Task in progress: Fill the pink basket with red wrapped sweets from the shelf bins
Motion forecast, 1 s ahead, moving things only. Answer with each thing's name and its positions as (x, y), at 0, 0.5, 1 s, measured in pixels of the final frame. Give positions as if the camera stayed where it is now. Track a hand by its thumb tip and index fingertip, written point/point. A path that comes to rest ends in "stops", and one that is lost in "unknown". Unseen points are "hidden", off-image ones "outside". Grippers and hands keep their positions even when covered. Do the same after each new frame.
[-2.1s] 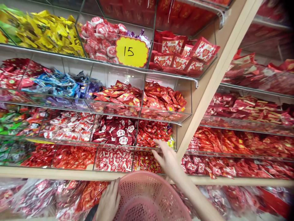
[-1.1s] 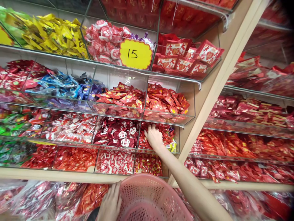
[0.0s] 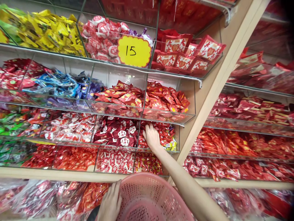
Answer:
right hand: (145, 130)/(146, 128) (145, 128)/(146, 125) (151, 121)/(153, 125)

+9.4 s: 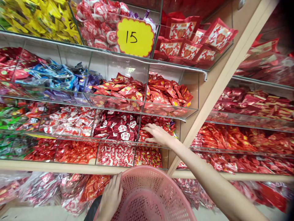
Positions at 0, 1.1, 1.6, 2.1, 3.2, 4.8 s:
handful of red wrapped sweets: hidden hidden hidden hidden (149, 131) (157, 130)
right hand: (146, 140)/(142, 130) (141, 141)/(142, 131) (144, 136)/(143, 128) (144, 133)/(143, 125) (147, 136)/(146, 130) (155, 120)/(155, 124)

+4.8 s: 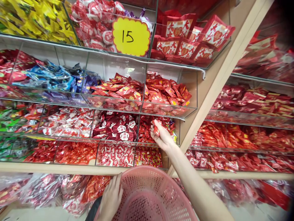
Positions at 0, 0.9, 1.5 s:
handful of red wrapped sweets: (156, 130) (142, 206) (142, 207)
right hand: (154, 120)/(154, 124) (140, 193)/(136, 204) (142, 189)/(135, 194)

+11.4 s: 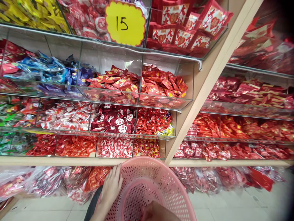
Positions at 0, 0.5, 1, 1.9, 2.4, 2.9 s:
pink plastic basket: (145, 195) (145, 195) (145, 194) (145, 188) stops
right hand: outside (137, 220)/outside unknown

